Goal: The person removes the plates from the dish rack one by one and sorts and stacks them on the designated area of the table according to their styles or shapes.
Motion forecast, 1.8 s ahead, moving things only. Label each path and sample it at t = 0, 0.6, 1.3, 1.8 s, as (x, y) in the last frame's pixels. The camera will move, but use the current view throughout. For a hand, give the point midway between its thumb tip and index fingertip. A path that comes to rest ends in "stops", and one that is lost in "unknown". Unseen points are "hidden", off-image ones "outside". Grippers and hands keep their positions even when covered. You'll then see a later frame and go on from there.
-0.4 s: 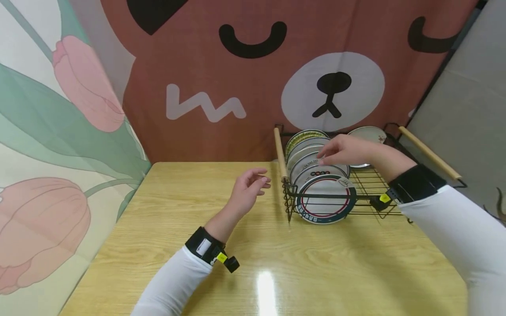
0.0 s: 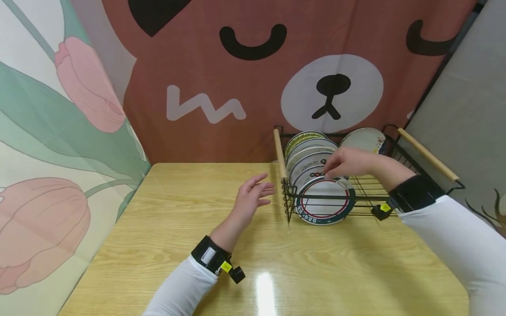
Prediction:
white plate with teal rim and red ring: (326, 200) (326, 200) (334, 173) (321, 152)
left hand: (269, 178) (269, 179) (258, 169) (251, 156)
right hand: (327, 177) (331, 181) (338, 150) (338, 130)

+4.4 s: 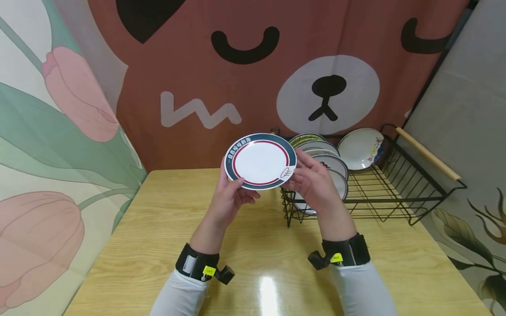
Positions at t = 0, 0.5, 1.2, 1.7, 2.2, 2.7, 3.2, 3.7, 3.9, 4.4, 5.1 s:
white plate with teal rim and red ring: (261, 162) (250, 158) (220, 153) (212, 159) (203, 167) (190, 179) (185, 184) stops
left hand: (240, 165) (230, 162) (200, 158) (194, 163) (188, 173) (175, 186) (170, 192) (170, 193) (170, 194) (173, 195) (166, 199)
right hand: (296, 156) (289, 157) (257, 160) (245, 169) (242, 181) (237, 194) (235, 197) stops

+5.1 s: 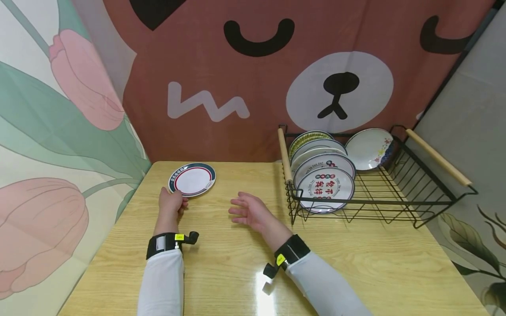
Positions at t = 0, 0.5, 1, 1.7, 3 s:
left hand: (170, 191) (162, 184) (164, 167) (182, 155) (244, 168)
right hand: (240, 196) (238, 196) (229, 195) (231, 185) (293, 144)

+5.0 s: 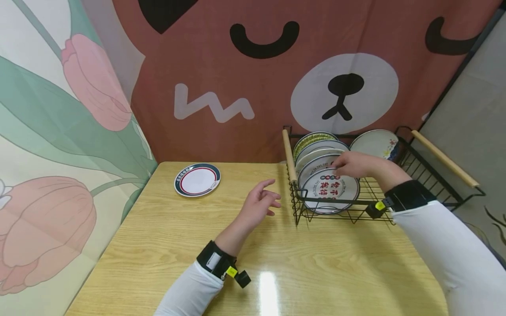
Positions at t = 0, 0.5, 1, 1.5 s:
white plate with red Chinese characters: (330, 190) (332, 183) (332, 169) (337, 154)
left hand: (277, 186) (276, 185) (272, 182) (268, 179)
right hand: (333, 173) (336, 166) (340, 148) (346, 130)

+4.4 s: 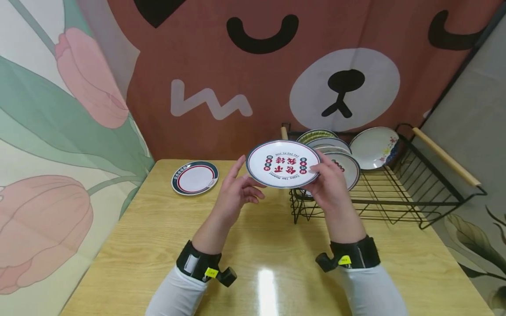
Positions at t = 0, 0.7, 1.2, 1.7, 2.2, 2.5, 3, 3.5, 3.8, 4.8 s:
white plate with red Chinese characters: (283, 164) (279, 167) (276, 167) (274, 166) (266, 163) (259, 161) (242, 157) (221, 155) (205, 156) (193, 174)
left hand: (249, 163) (250, 164) (252, 166) (251, 166) (243, 164) (238, 162) (222, 160) (203, 159) (191, 163) (180, 180)
right hand: (315, 157) (311, 157) (308, 156) (302, 157) (293, 162) (289, 163) (279, 169) (262, 178) (259, 184) (250, 198)

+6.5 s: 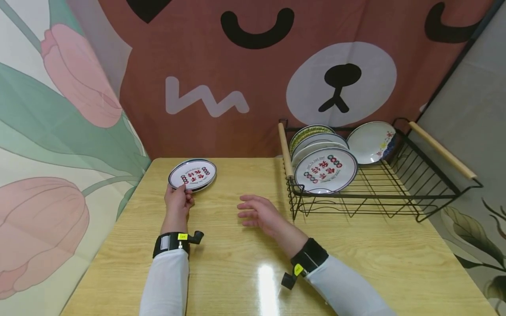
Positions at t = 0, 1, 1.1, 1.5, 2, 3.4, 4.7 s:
left hand: (181, 182) (175, 187) (175, 187) (175, 187) (176, 184) (227, 157) (251, 170)
right hand: (243, 201) (243, 203) (243, 203) (243, 203) (241, 201) (284, 143) (326, 151)

